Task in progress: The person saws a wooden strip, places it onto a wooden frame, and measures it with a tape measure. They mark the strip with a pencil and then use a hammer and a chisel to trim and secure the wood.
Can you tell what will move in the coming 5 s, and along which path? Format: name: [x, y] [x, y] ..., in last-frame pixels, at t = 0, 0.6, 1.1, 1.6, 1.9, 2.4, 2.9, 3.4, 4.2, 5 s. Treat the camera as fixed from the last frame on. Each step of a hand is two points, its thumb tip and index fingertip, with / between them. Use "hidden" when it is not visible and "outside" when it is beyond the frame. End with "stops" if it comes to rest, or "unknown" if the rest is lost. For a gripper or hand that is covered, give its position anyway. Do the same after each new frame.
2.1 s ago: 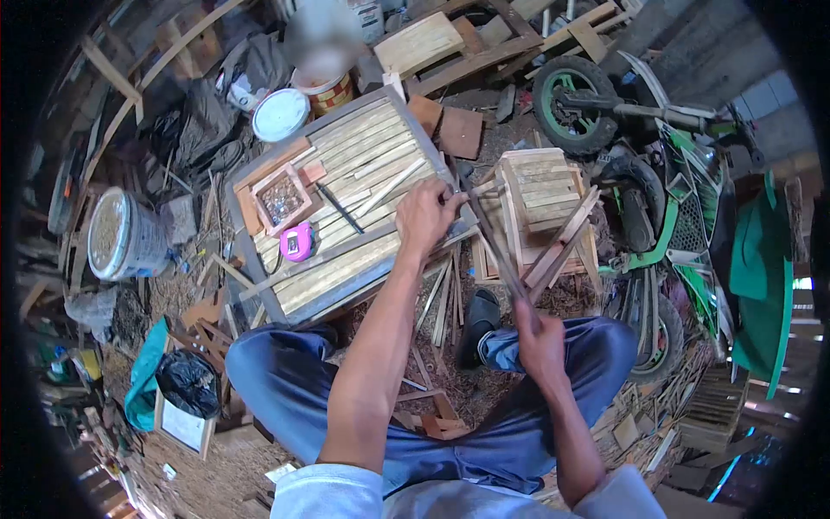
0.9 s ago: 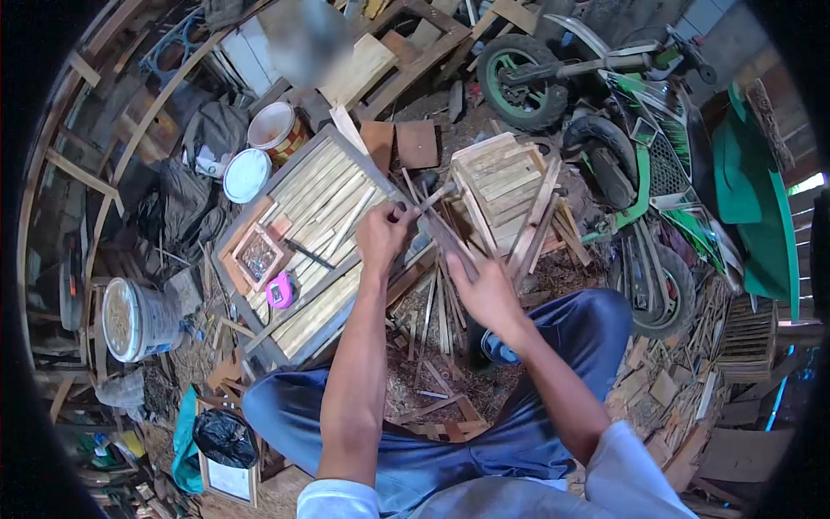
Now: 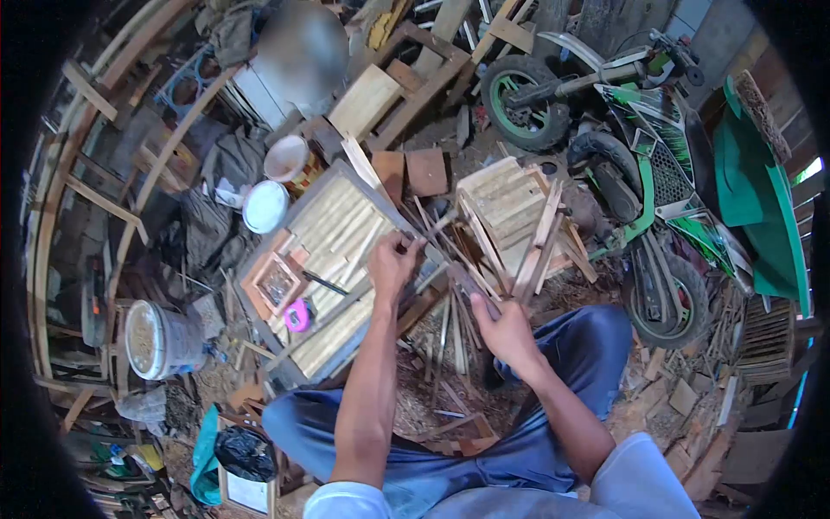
hand saw with brown handle: [456, 270] [454, 276] [436, 253] [430, 249] [474, 313] [472, 278] [461, 284] [465, 295] [453, 282] [451, 273]
left hand: [423, 241]/[407, 249] [396, 222]/[372, 208] [394, 222]/[369, 207] stops
right hand: [476, 302]/[486, 323] [465, 303]/[477, 326] [457, 278]/[477, 305] [446, 273]/[470, 300] [494, 356]/[514, 382] [502, 331]/[514, 325] [492, 335]/[503, 333] [497, 347]/[509, 343] [480, 324]/[489, 322] [476, 312]/[491, 313]

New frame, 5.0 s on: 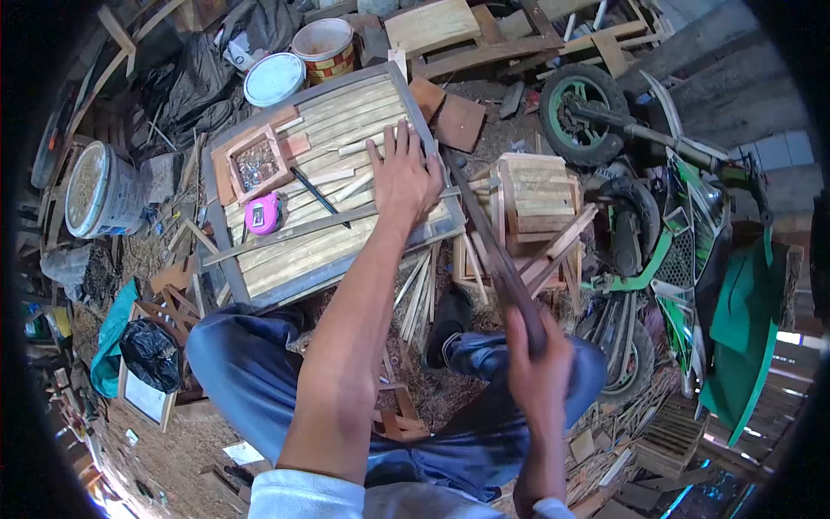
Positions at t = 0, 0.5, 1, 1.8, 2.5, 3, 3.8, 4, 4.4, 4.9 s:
hand saw with brown handle: [497, 257] [511, 281] [493, 248] [489, 244] [513, 284] [485, 232] [481, 220] [503, 280] [488, 248] [481, 219]
right hand: [511, 315]/[519, 320] [526, 341]/[531, 337] [509, 305]/[513, 306] [499, 297]/[507, 304] [524, 351]/[533, 349] [492, 273]/[496, 281] [482, 260]/[492, 267] [505, 336]/[515, 330] [494, 301]/[501, 311] [482, 264]/[490, 273]

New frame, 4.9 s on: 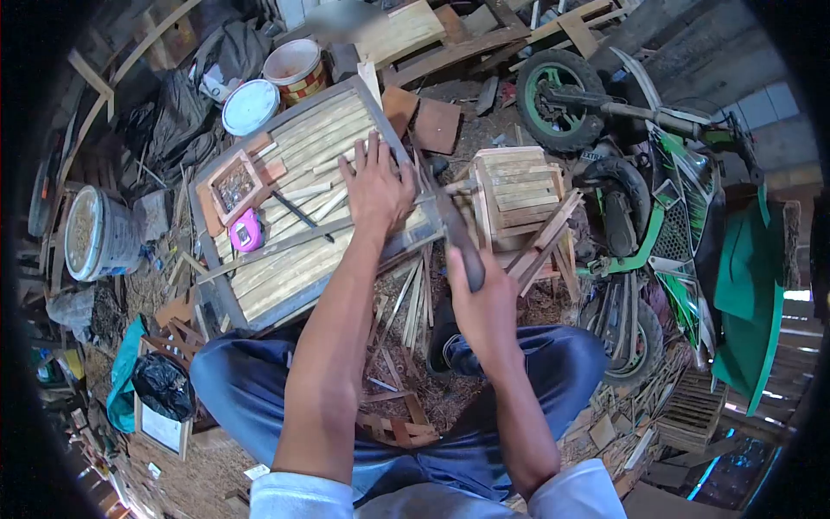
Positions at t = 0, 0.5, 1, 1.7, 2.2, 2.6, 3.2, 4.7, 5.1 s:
hand saw with brown handle: [451, 221] [463, 251] [484, 285] [463, 273] [491, 203] [539, 198] stops
long thin wooden strip: [333, 227] [332, 226] [330, 227] [315, 229] [312, 236] [306, 249] [279, 284] [243, 308] [235, 317]
left hand: [406, 166]/[384, 141] [404, 164]/[380, 140] [404, 165]/[381, 141] [404, 163]/[380, 139] [402, 166]/[381, 141] [401, 185]/[399, 175] [366, 244]/[368, 225] [291, 277]/[288, 266] [288, 262]/[280, 251]
right hand: [456, 265]/[468, 273] [470, 299]/[481, 297] [489, 344]/[500, 339] [464, 308]/[477, 312] [519, 230]/[519, 247] [535, 208]/[542, 201] [494, 213]/[488, 204] [354, 208]/[359, 203] [311, 240]/[312, 223]

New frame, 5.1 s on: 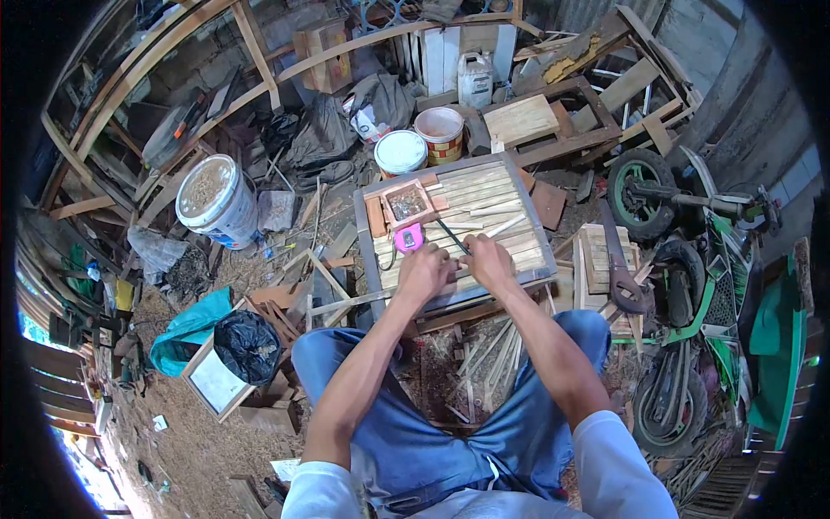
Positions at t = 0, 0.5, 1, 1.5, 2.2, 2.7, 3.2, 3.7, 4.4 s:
long thin wooden strip: [396, 292] [416, 285] [416, 285] [416, 285] [429, 285] [421, 286] stops
pink tape measure: [409, 237] [412, 237] [451, 238] [462, 249] [445, 265] stops
black pencil: [453, 237] [485, 202] [498, 210] [532, 220] [519, 227] [512, 231] [511, 232] [506, 238] [503, 251]
left hand: [447, 266]/[443, 257] [426, 244]/[393, 235] [463, 252]/[453, 225] [488, 257]/[460, 249] [456, 278]/[451, 258] [453, 277]/[448, 260] [453, 280]/[449, 264] [455, 277]/[452, 258] [454, 277]/[456, 256]
right hand: [466, 257]/[470, 245] [491, 222]/[493, 216] [492, 229]/[486, 220] [518, 239]/[521, 241] [516, 246]/[518, 243] [511, 248]/[514, 245] [509, 254]/[511, 249] [510, 260]/[511, 246] [509, 261]/[511, 251]

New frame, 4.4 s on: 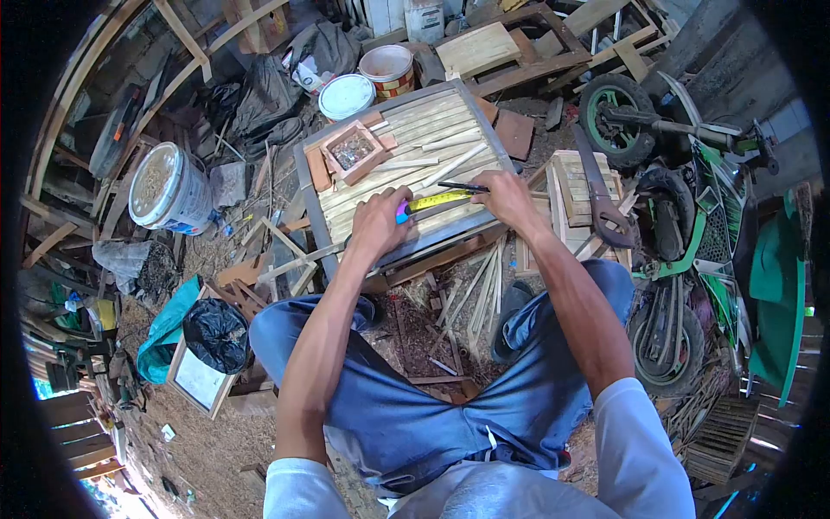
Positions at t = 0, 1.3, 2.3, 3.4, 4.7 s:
pink tape measure: [401, 211] [377, 216] [381, 217] [381, 218] [365, 223]
black pencil: [464, 187] [463, 186] [447, 148] [432, 213] [481, 187]
left hand: [411, 223]/[409, 199] [388, 230]/[384, 209] [388, 229]/[383, 211] [385, 230]/[383, 211] [374, 234]/[369, 217]
right hand: [473, 197]/[473, 186] [472, 197]/[472, 186] [438, 173]/[439, 181] [405, 223]/[406, 217] [464, 190]/[469, 184]

